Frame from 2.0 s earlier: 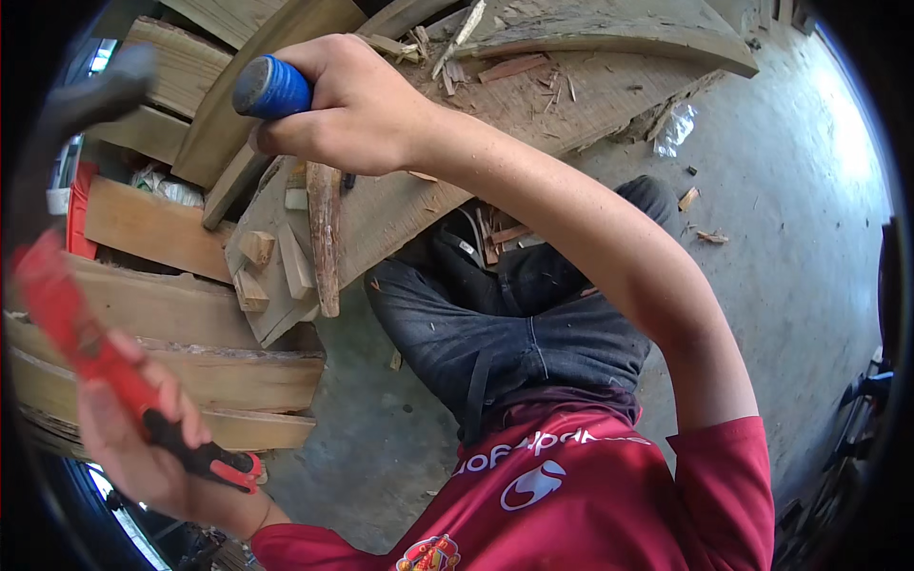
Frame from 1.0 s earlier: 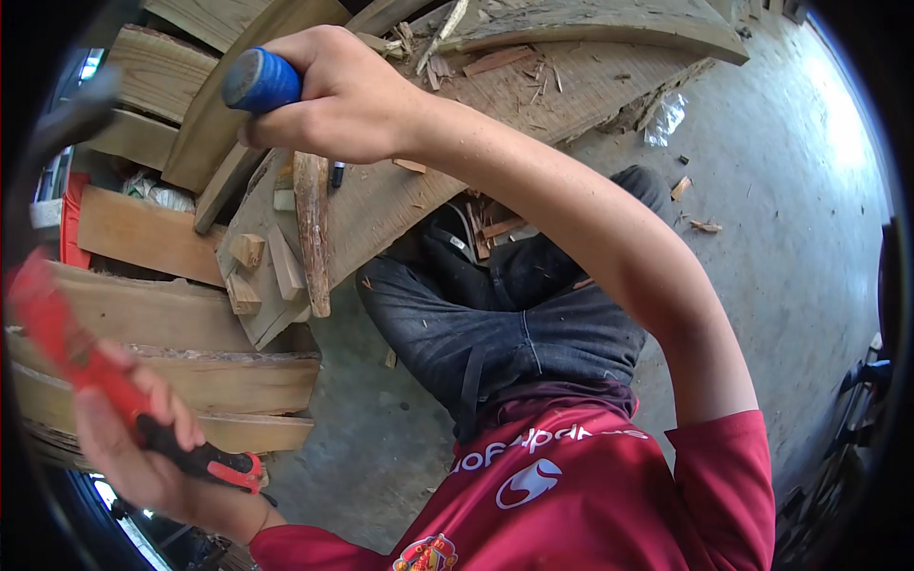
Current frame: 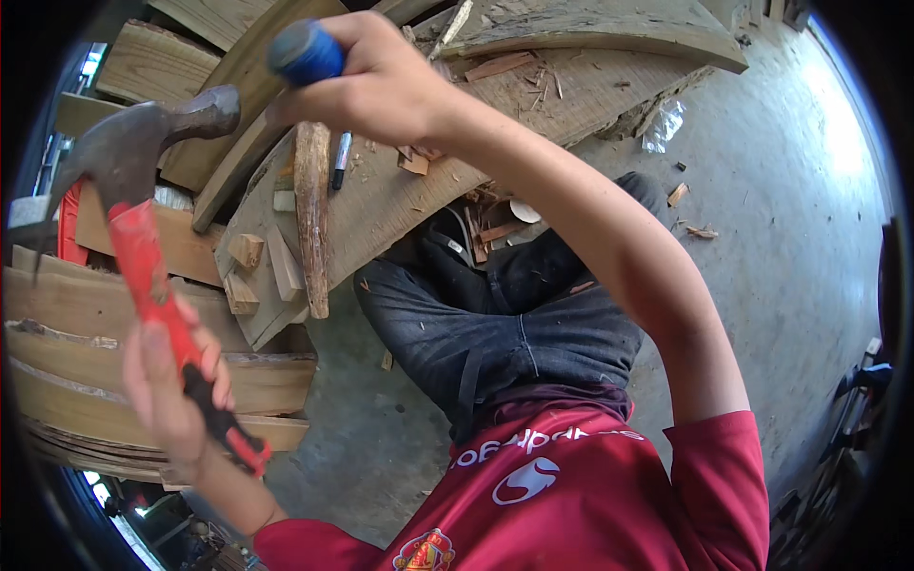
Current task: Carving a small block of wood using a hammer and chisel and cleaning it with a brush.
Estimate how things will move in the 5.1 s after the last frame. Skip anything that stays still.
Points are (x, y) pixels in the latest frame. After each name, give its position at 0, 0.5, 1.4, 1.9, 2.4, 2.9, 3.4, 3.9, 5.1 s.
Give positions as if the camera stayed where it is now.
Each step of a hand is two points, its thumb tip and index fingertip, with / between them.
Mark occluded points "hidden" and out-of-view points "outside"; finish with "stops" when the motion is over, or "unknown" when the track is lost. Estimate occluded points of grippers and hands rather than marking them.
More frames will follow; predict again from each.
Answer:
claw hammer with red and black handle: (147, 278) (382, 176) (381, 197) stops
chisel with blue handle: (323, 60) (520, 72) (495, 42) (476, 98) stops
small carved wood block: (416, 157) (416, 157) (352, 302) (400, 269) (538, 268) (606, 253) (596, 248) (602, 255) (618, 282)
paintbrush with yellow handle: (284, 188) (284, 188) (284, 188) (284, 188) (207, 174) (478, 304) (492, 342) (489, 348) (469, 344)
left hand: (141, 323)/(181, 309) (391, 186)/(375, 198) (406, 298)/(408, 307) (261, 163)/(270, 163) (165, 173)/(170, 161) (486, 300)/(467, 270) (503, 338)/(492, 295) (489, 390)/(490, 352) (469, 352)/(444, 317)
right hand: (280, 121)/(285, 103) outside/(519, 8) (470, 50)/(487, 49) (493, 159)/(434, 198) (562, 209)/(499, 238) (602, 212)/(536, 229) (609, 215)/(542, 233) (646, 246)/(564, 237) (651, 283)/(589, 254)

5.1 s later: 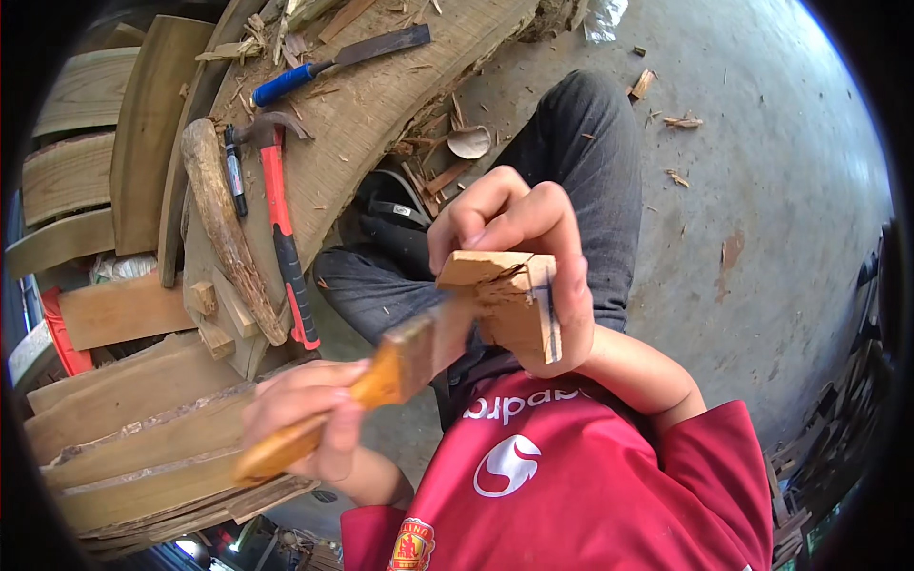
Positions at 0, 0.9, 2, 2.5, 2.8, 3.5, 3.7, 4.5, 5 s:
chisel with blue handle: (334, 63) (334, 63) (334, 63) (334, 63) (334, 63) (334, 63) (317, 57) (357, 43) (360, 43)
small carved wood block: (508, 303) (412, 281) (435, 300) (437, 291) (437, 210) (301, 143) stops
paintbrush with yellow handle: (368, 388) (239, 375) (288, 363) (289, 367) (268, 303) (282, 266) (281, 281) (300, 235) (301, 233)
left hand: (361, 407)/(321, 378) (268, 332)/(259, 329) (234, 372)/(223, 344) (238, 382)/(224, 351) (259, 284)/(255, 290) (265, 253)/(271, 262) (276, 259)/(278, 266) (282, 228)/(296, 251) (281, 230)/(296, 250)
right hand: (580, 275)/(477, 242) (497, 141)/(403, 162) (505, 149)/(370, 202) (504, 146)/(375, 205) (492, 88)/(413, 120) (280, 68)/(302, 59) (301, 45)/(290, 38) (335, 40)/(334, 38) (336, 34)/(340, 33)

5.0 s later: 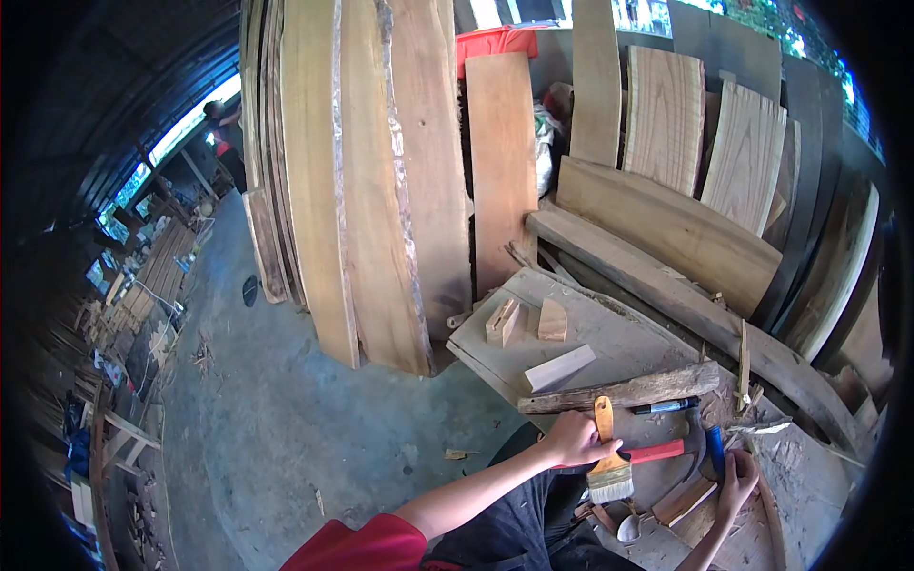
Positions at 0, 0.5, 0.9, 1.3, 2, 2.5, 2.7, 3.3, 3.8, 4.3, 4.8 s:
chisel with blue handle: (720, 464) (722, 463) (721, 462) (718, 456) (768, 465) (729, 530) (721, 529) (718, 531) (723, 527) (720, 519) (716, 500)
paintbrush with yellow handle: (607, 454) (608, 454) (607, 454) (597, 443) (586, 348) stops
left hand: (618, 445)/(593, 445) (618, 446)/(592, 446) (617, 444)/(590, 446) (612, 430)/(596, 437) (612, 473)/(609, 448) (612, 466)/(608, 445) stops
right hand: (731, 455)/(731, 456) (732, 456)/(732, 456) (732, 454)/(731, 454) (721, 454)/(725, 450) (768, 445)/(775, 434) (753, 513)/(748, 539) (724, 504)/(719, 531) (717, 505)/(713, 533) (720, 503)/(715, 529) (716, 503)/(711, 526) (712, 504)/(714, 512)

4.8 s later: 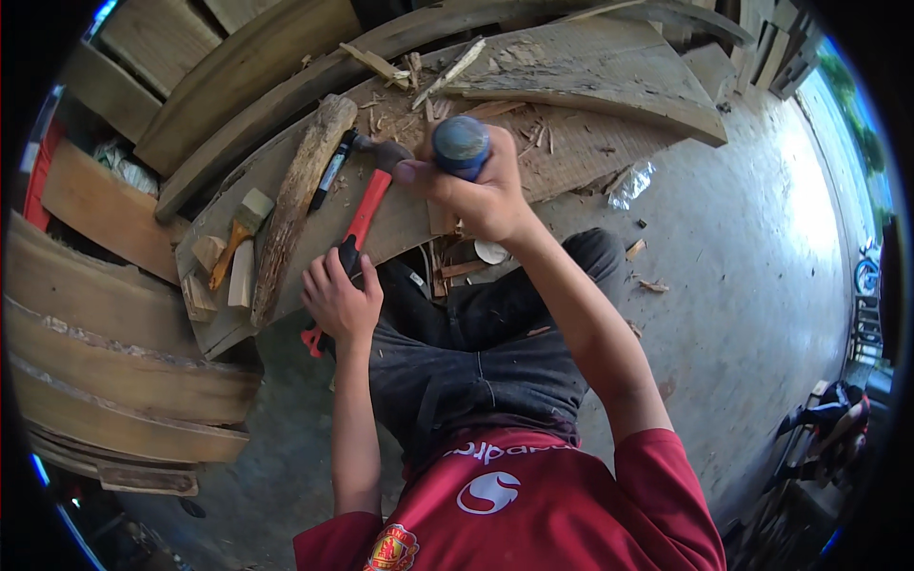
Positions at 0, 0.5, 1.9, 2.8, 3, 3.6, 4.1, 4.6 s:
claw hammer with red and black handle: (358, 226) (358, 226) (358, 226) (359, 227) (348, 227) (235, 267) (255, 310) (266, 302)
chisel with blue handle: (460, 160) (428, 151) (459, 161) (457, 153) (452, 155) (443, 150) (445, 150) (549, 171)
right hand: (403, 179)/(426, 178) (437, 168)/(402, 179) (499, 158)/(425, 182) (482, 158)/(422, 176) (458, 173)/(421, 182) (453, 167)/(422, 176) (453, 166)/(413, 167) (549, 193)/(511, 173)

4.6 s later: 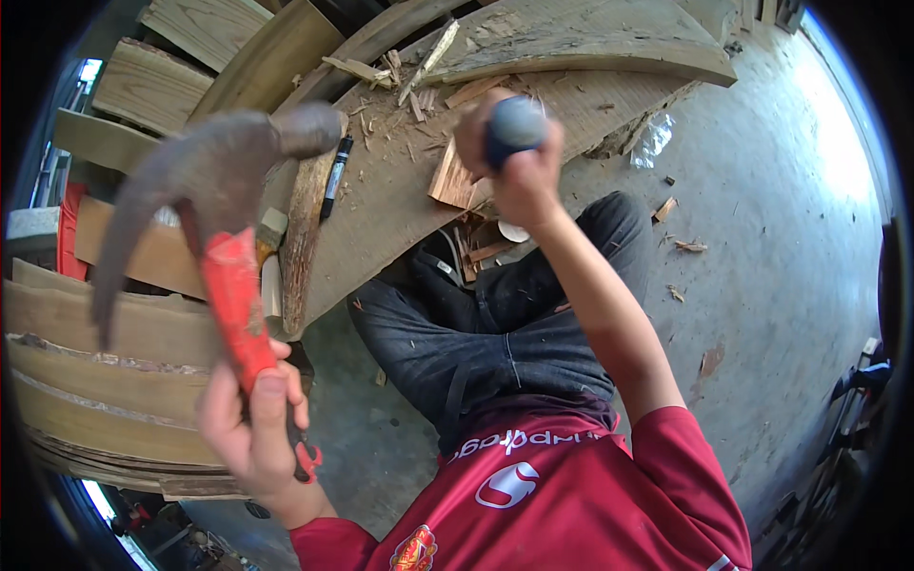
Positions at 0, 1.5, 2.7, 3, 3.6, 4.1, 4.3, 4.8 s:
claw hammer with red and black handle: (240, 317) (338, 245) stops
chisel with blue handle: (507, 143) (446, 119) (510, 121) (499, 118) (508, 140) (518, 223) (541, 167) (427, 148)
small carved wood block: (460, 176) (460, 176) (461, 164) (456, 158) (450, 151) (440, 196) (450, 214) (450, 215)
left hand: (265, 367)/(279, 350) (377, 236)/(353, 224) (373, 228)/(355, 225) (374, 228)/(355, 225) (370, 231)/(350, 224) (440, 226)/(409, 174) (460, 225)/(436, 192) (466, 221)/(433, 200)
right hand: (502, 167)/(476, 153) (426, 59)/(439, 74) (456, 141)/(467, 126) (456, 136)/(473, 125) (467, 137)/(483, 146) (458, 171)/(480, 186) (492, 129)/(532, 153) (381, 120)/(418, 122)

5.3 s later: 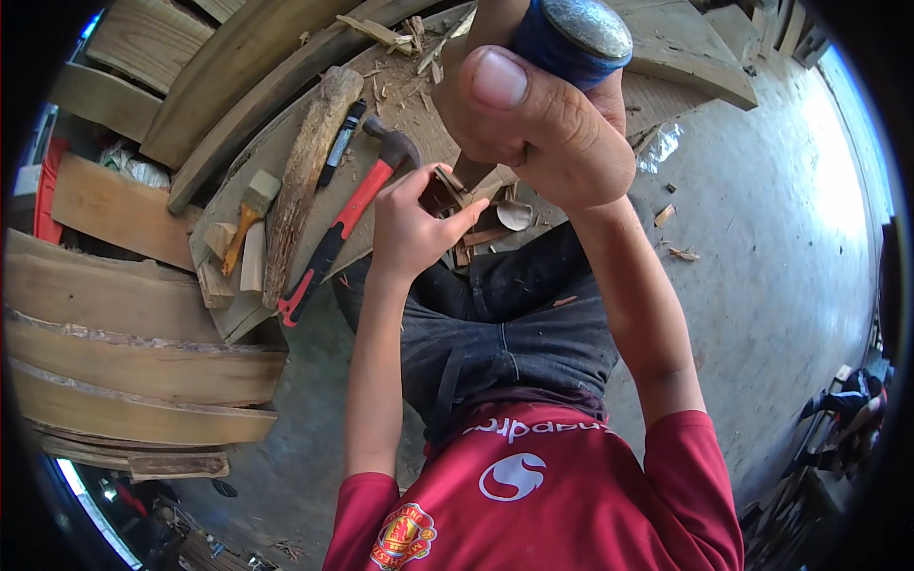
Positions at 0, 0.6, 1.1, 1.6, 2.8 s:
chisel with blue handle: (514, 114) (504, 125) (508, 138) (499, 127) (470, 120)
small carved wood block: (464, 193) (468, 191) (466, 193) (464, 191) (461, 172)
left hand: (482, 204)/(455, 181) (484, 205)/(456, 181) (481, 205)/(454, 180) (483, 205)/(458, 187) (483, 183)/(461, 162)
right hand: (444, 100)/(501, 90) (393, 85)/(448, 72) (432, 52)/(511, 22) (371, 5)/(450, 79) outside/(379, 26)

